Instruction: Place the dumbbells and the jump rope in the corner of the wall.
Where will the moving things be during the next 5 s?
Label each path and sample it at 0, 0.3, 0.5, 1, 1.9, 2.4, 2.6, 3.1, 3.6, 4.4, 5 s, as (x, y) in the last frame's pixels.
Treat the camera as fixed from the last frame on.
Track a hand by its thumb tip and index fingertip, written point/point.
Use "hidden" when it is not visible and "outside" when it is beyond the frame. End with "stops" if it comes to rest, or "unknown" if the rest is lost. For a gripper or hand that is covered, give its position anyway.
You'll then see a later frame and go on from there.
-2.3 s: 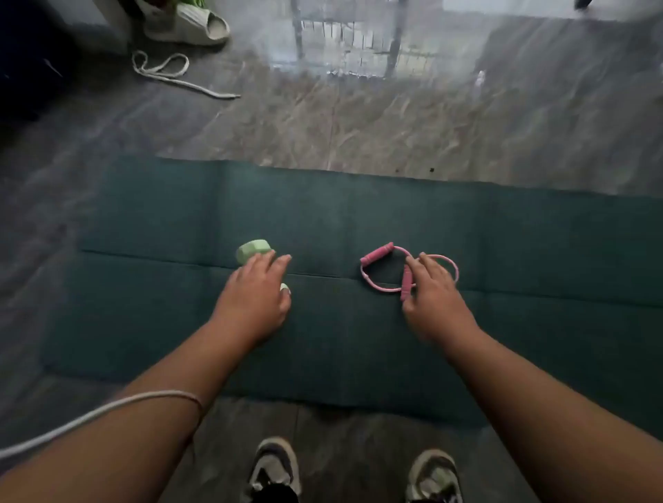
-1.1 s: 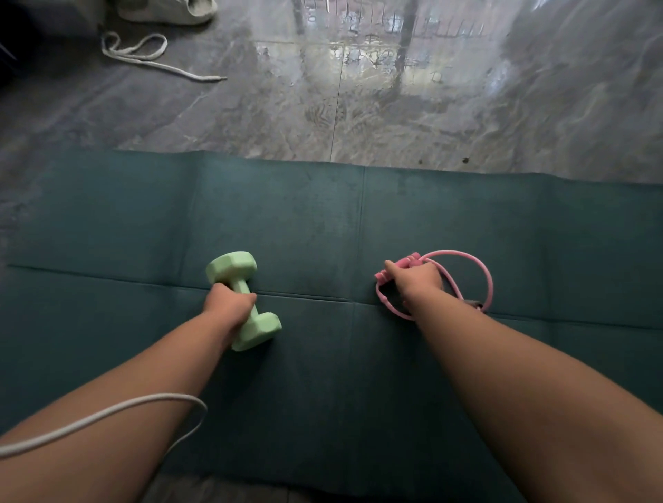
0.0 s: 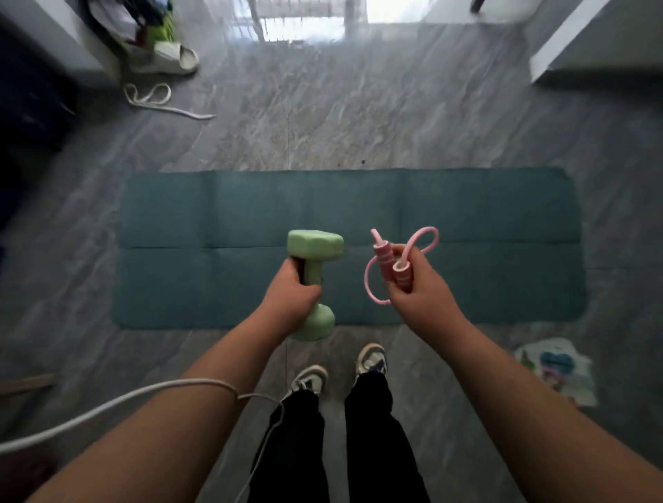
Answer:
light green dumbbell: (313, 282) (447, 305) hidden hidden hidden hidden hidden outside outside outside outside
pink jump rope: (395, 264) hidden hidden hidden hidden hidden hidden hidden hidden outside outside
left hand: (319, 284)/(315, 266) (456, 328)/(446, 276) unknown
right hand: (387, 280)/(384, 250) outside unknown

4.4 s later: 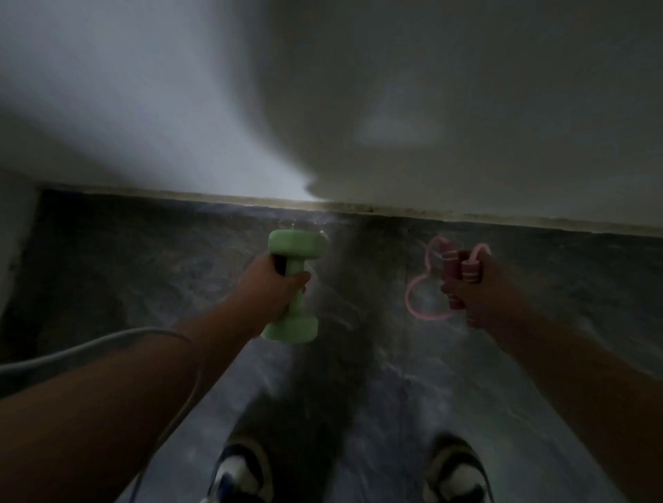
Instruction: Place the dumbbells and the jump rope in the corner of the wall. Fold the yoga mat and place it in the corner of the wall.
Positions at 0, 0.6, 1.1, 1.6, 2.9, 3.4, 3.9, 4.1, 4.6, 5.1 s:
light green dumbbell: (294, 286) (301, 274) (286, 256) (284, 257) (287, 245) (276, 241) (276, 241) (276, 241) (276, 241) hidden
pink jump rope: (450, 279) (379, 264) (384, 267) (388, 271) (364, 271) (319, 239) (319, 239) (319, 239) (319, 239) hidden
left hand: (307, 276)/(301, 272) (309, 264)/(296, 268) (290, 245)/(287, 248) (283, 249)/(278, 253) (311, 263)/(307, 234) (276, 294)/(282, 246) unknown
right hand: (442, 273)/(459, 274) (377, 286)/(369, 261) unknown

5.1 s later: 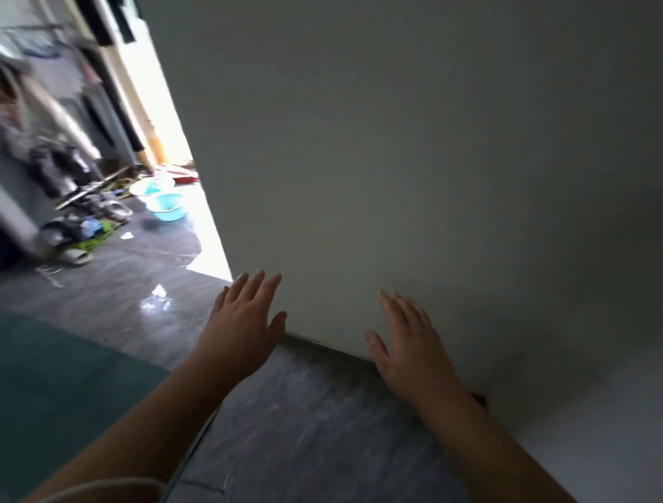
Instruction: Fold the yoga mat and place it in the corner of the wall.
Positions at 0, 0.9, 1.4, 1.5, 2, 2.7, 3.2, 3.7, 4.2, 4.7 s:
teal and green yoga mat: (62, 389) (62, 389) (62, 389) (62, 389) (62, 389) (62, 389) (62, 389) (62, 389) (62, 389) (45, 400)
left hand: (283, 312)/(277, 273) outside outside outside outside outside outside outside outside outside
right hand: (370, 331)/(383, 300) outside outside outside outside outside outside outside outside/(3, 463) outside

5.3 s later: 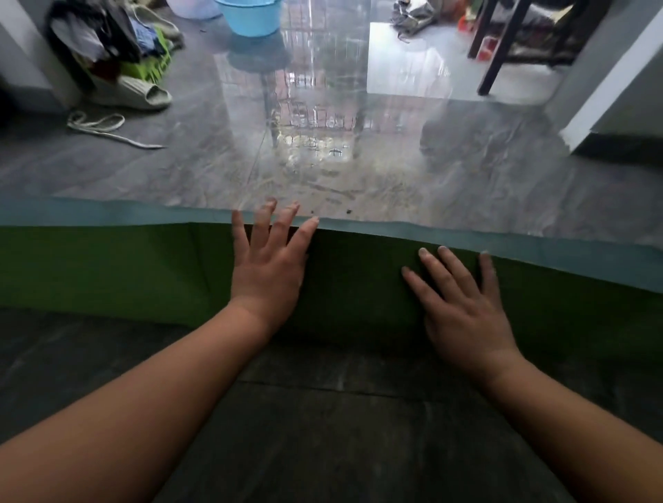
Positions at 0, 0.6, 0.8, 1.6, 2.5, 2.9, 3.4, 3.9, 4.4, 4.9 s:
teal and green yoga mat: (342, 280) (361, 273) (357, 284) (353, 280) (354, 329) (373, 329) (373, 329) (418, 334) (438, 338) (343, 336)
left hand: (295, 257)/(309, 221) (333, 306)/(335, 273) (327, 313)/(331, 280) (305, 326)/(335, 291) (308, 409)/(323, 375) (400, 377)/(420, 340) (531, 401)/(557, 361) (540, 420)/(569, 389) (532, 415)/(560, 380) (419, 413)/(427, 364)
right hand: (434, 310)/(413, 267) (398, 298)/(396, 265) (397, 332)/(397, 294) (425, 329)/(396, 299) (416, 432)/(398, 387) (502, 420)/(492, 370) (589, 417)/(602, 383) (659, 428)/outside (659, 416)/outside (604, 452)/(590, 385)

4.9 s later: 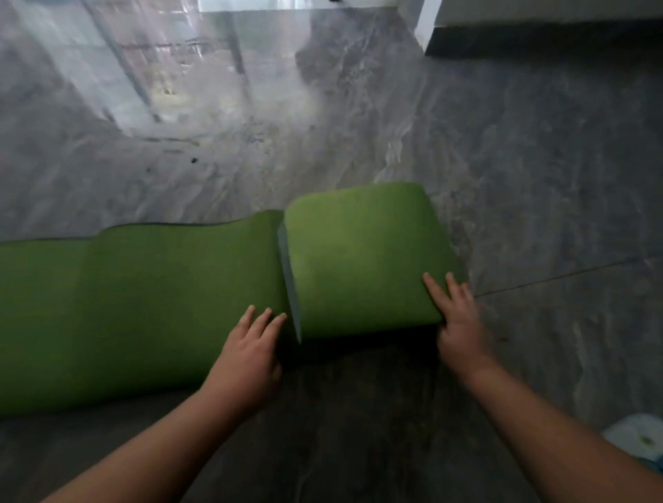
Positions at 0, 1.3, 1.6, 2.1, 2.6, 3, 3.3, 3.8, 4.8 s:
teal and green yoga mat: (249, 296) (223, 285) (227, 282) (256, 289) (195, 290) (89, 294) (54, 291) (60, 279) (66, 310)
left hand: (279, 351)/(282, 301) (241, 380)/(253, 328) (258, 365)/(270, 315) (290, 361)/(304, 318) (225, 301)/(221, 245) outside outside outside outside
right hand: (447, 328)/(432, 274) (314, 353)/(292, 316) (333, 338)/(321, 302) (373, 357)/(358, 314) (293, 299)/(291, 239) outside outside outside (83, 383)/(13, 356)

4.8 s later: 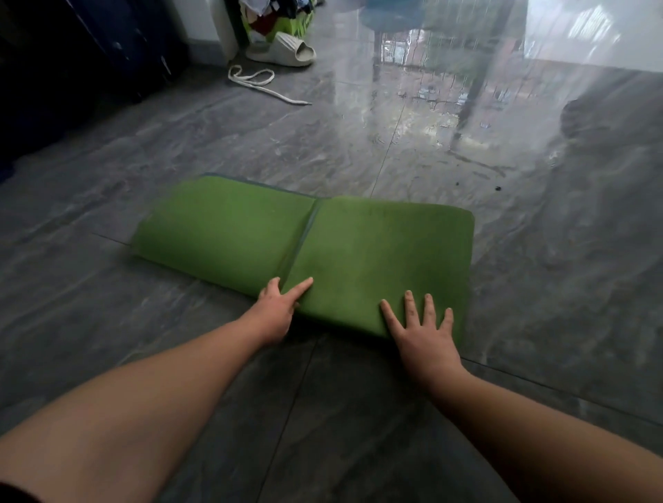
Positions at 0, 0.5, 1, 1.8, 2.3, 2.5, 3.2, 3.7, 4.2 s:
teal and green yoga mat: (311, 257) (438, 293) (463, 288) (447, 286) (452, 295) (458, 296) (461, 288) (616, 240) (661, 250)
left hand: (289, 303)/(308, 276) (429, 368)/(458, 331) (430, 348)/(477, 319) (486, 354)/(493, 316) (471, 344)/(473, 307) (408, 330)/(409, 292) (383, 327)/(402, 283) (582, 279)/(583, 221) (586, 264)/(652, 222)
right hand: (412, 337)/(387, 295) (587, 446)/(561, 360) (597, 464)/(570, 377) (562, 381)/(572, 343) (521, 411)/(495, 347) (445, 361)/(453, 310) (462, 347)/(467, 289) (627, 272)/outside outside

